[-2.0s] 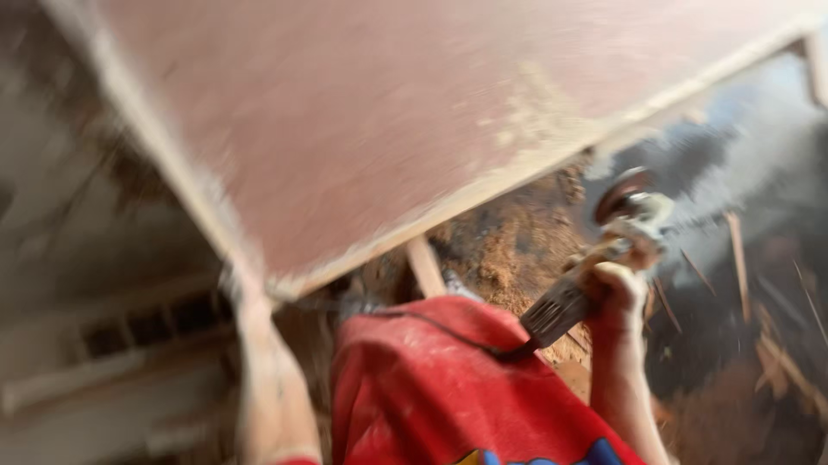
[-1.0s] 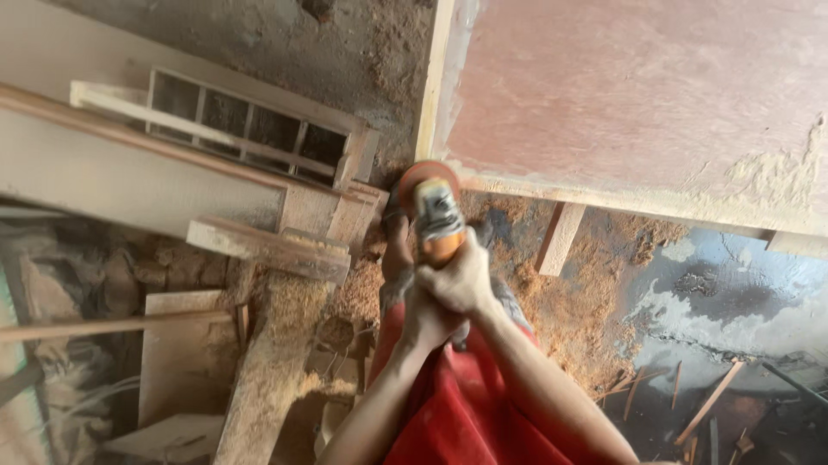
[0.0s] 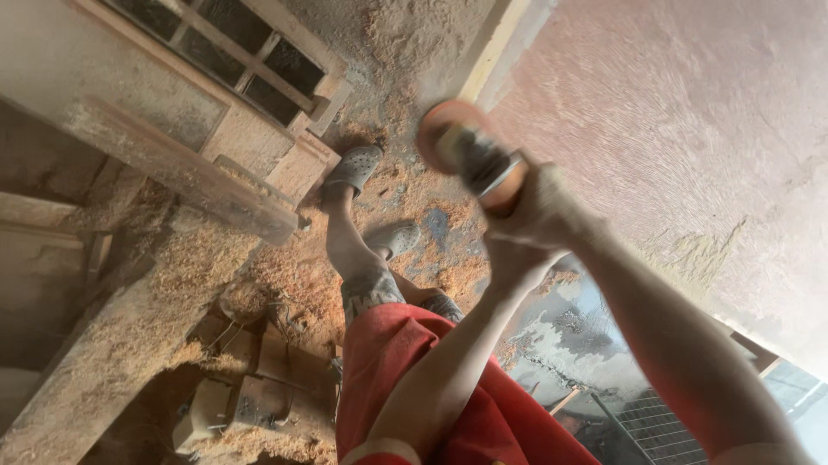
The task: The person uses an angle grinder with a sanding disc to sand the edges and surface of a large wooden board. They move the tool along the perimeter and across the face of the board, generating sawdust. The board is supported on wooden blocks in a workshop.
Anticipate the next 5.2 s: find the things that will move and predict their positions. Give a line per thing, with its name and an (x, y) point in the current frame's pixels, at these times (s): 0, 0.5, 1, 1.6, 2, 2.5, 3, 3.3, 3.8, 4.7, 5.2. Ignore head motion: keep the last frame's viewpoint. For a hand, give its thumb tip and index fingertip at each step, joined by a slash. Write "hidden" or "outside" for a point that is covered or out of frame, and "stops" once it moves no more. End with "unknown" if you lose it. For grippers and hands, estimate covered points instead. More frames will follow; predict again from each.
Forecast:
orange angle grinder with sanding disc: (498, 187) (494, 212) (492, 213) (472, 243) (555, 283) (513, 209) (551, 132) (561, 114) (613, 47) outside (522, 239)
left hand: (578, 231)/(550, 200) (579, 238)/(550, 217) (574, 237)/(546, 215) (510, 310)/(494, 286) (530, 355)/(520, 343) (601, 244)/(563, 215) (642, 180)/(602, 155) (646, 148)/(604, 130) (697, 94)/(659, 72) (695, 112)/(653, 39) (500, 309)/(482, 241)
right hand: (493, 216)/(497, 169) (501, 240)/(501, 195) (494, 236)/(494, 189) (460, 264)/(483, 233) (520, 292)/(533, 281) (518, 244)/(519, 194) (553, 169)/(556, 124) (566, 151)/(565, 95) (601, 94)/(599, 30) (676, 37)/(676, 11) (521, 243)/(501, 239)

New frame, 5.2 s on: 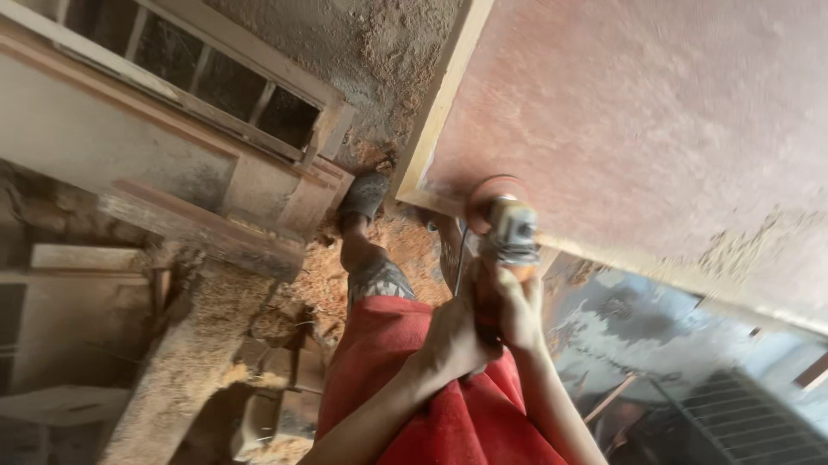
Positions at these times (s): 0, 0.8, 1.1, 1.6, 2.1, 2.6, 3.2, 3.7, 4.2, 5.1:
orange angle grinder with sanding disc: (510, 262) (435, 262) (464, 275) (439, 266) (431, 257) (484, 278) (535, 302) (631, 327) (565, 286) (493, 286)
left hand: (493, 333)/(472, 265) (458, 332)/(439, 292) (466, 346)/(451, 304) (450, 332)/(438, 291) (442, 331)/(437, 290) (453, 347)/(457, 313) (522, 359)/(511, 312) (601, 381)/(603, 324) (554, 352)/(538, 290) (496, 362)/(477, 296)
right hand: (503, 270)/(490, 263) (420, 274)/(432, 258) (453, 276)/(447, 271) (432, 269)/(437, 255) (422, 268)/(434, 254) (479, 274)/(468, 267) (534, 301)/(529, 292) (636, 322)/(623, 313) (561, 285)/(553, 279) (485, 285)/(483, 274)

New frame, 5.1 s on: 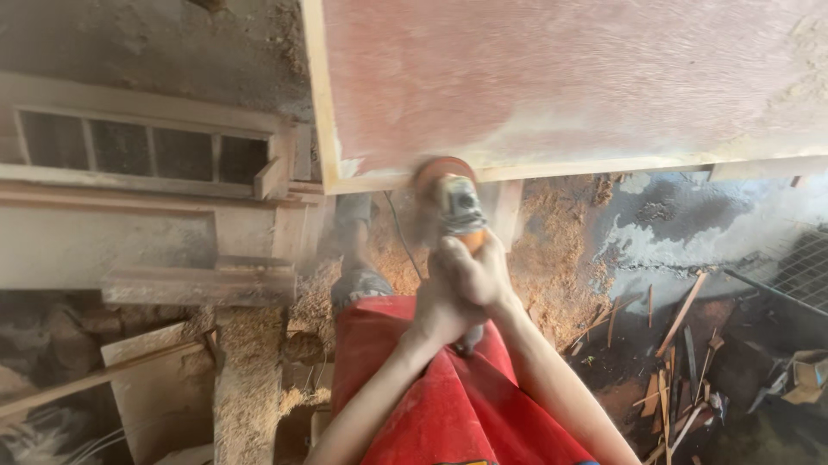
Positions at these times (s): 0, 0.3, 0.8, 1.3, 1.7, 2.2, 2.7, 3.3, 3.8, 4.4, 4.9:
orange angle grinder with sanding disc: (462, 238) (536, 228) (584, 219) (472, 225) (503, 228) (549, 230) (642, 220) (557, 222) (416, 231) (450, 237) (434, 236)
left hand: (491, 308)/(455, 254) (553, 295)/(512, 242) (574, 285)/(545, 230) (510, 282)/(483, 242) (545, 294)/(515, 261) (569, 283)/(552, 259) (641, 280)/(612, 235) (547, 287)/(539, 215) (443, 292)/(410, 249) (460, 303)/(426, 246) (447, 305)/(421, 272)
right hand: (448, 240)/(448, 230) (528, 226)/(522, 226) (580, 213)/(566, 213) (467, 229)/(471, 217) (498, 232)/(505, 224) (544, 228)/(541, 220) (640, 214)/(624, 214) (548, 218)/(538, 215) (398, 232)/(402, 223) (431, 234)/(433, 227) (420, 238)/(424, 229)

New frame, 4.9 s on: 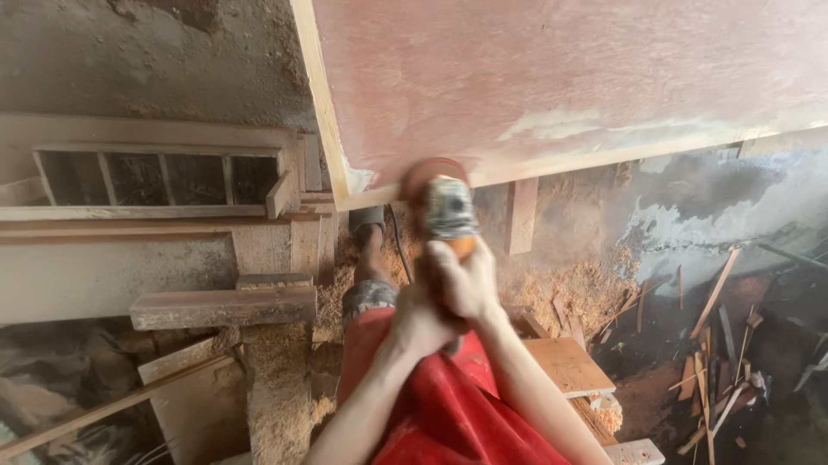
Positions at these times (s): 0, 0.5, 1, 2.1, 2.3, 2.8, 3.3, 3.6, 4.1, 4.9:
orange angle grinder with sanding disc: (452, 240) (425, 253) (553, 237) (533, 220) (608, 218) (595, 217) (652, 197) (715, 192) (699, 198) (769, 220)
black power cord: (399, 243) (399, 243) (399, 243) (399, 243) (399, 243) (399, 243) (399, 243) (399, 243) (399, 243) (606, 323)
left hand: (470, 310)/(441, 276) (465, 314)/(442, 286) (562, 305)/(526, 253) (586, 271)/(556, 230) (632, 269)/(615, 227) (626, 262)/(612, 236) (682, 236)/(657, 215) (717, 257)/(700, 226) (717, 251)/(695, 219) (437, 325)/(434, 328)
right hand: (437, 245)/(441, 233) (412, 261)/(424, 244) (548, 234)/(539, 229) (524, 227)/(530, 212) (600, 217)/(589, 211) (597, 228)/(599, 211) (653, 200)/(649, 194) (725, 189)/(711, 183) (711, 200)/(696, 192) outside/(811, 179)

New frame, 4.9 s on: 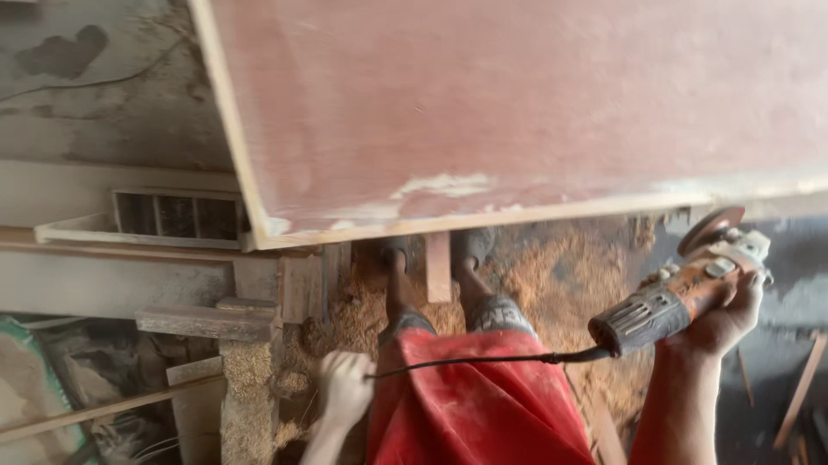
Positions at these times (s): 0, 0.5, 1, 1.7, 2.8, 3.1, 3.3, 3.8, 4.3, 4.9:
orange angle grinder with sanding disc: (683, 287) (580, 272) (633, 371) (733, 369) hidden hidden (814, 248) (726, 301) (623, 266) (742, 258)
black power cord: (433, 363) (361, 269) (384, 287) (430, 202) (304, 242) outside outside (368, 174) (483, 175) (483, 175)
left hand: (369, 360)/(368, 363) (149, 246)/(148, 252) (442, 74)/(412, 69) (540, 335)/(530, 338) outside outside outside (377, 194)/(381, 182) (654, 321)/(628, 287) (756, 322)/(725, 292)
right hand: (754, 277)/(728, 246) (611, 257)/(630, 218) (665, 372)/(683, 318) (747, 360)/(733, 338) unknown

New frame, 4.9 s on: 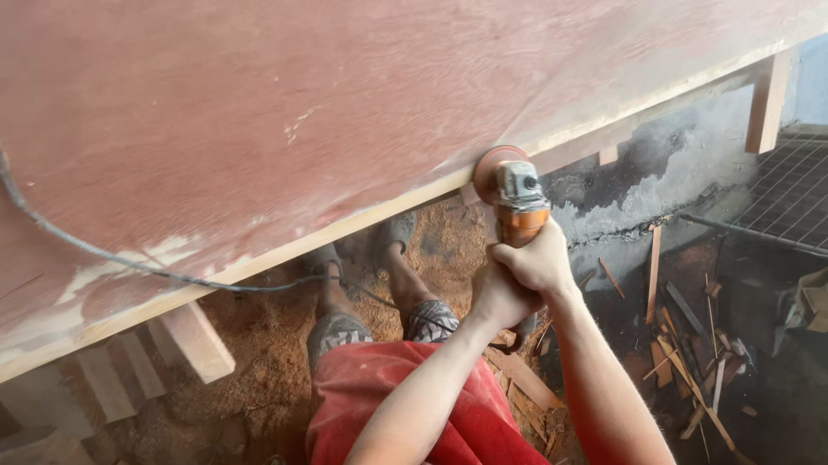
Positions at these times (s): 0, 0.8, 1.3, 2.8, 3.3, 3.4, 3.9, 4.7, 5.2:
orange angle grinder with sanding disc: (519, 223) (397, 260) (464, 242) (480, 219) (365, 268) (393, 260) (574, 193) (510, 218) (490, 225)
left hand: (541, 286)/(517, 259) (438, 316)/(400, 279) (469, 314)/(456, 280) (505, 288)/(475, 249) (431, 310)/(417, 287) (449, 306)/(435, 284) (604, 252)/(566, 219) (545, 278)/(538, 250) (537, 286)/(528, 260)
right hand: (498, 245)/(516, 221) (378, 284)/(402, 247) (426, 266)/(443, 244) (456, 242)/(475, 218) (361, 297)/(383, 257) (383, 288)/(405, 249) (554, 209)/(574, 180) (509, 232)/(529, 201) (495, 246)/(512, 217)

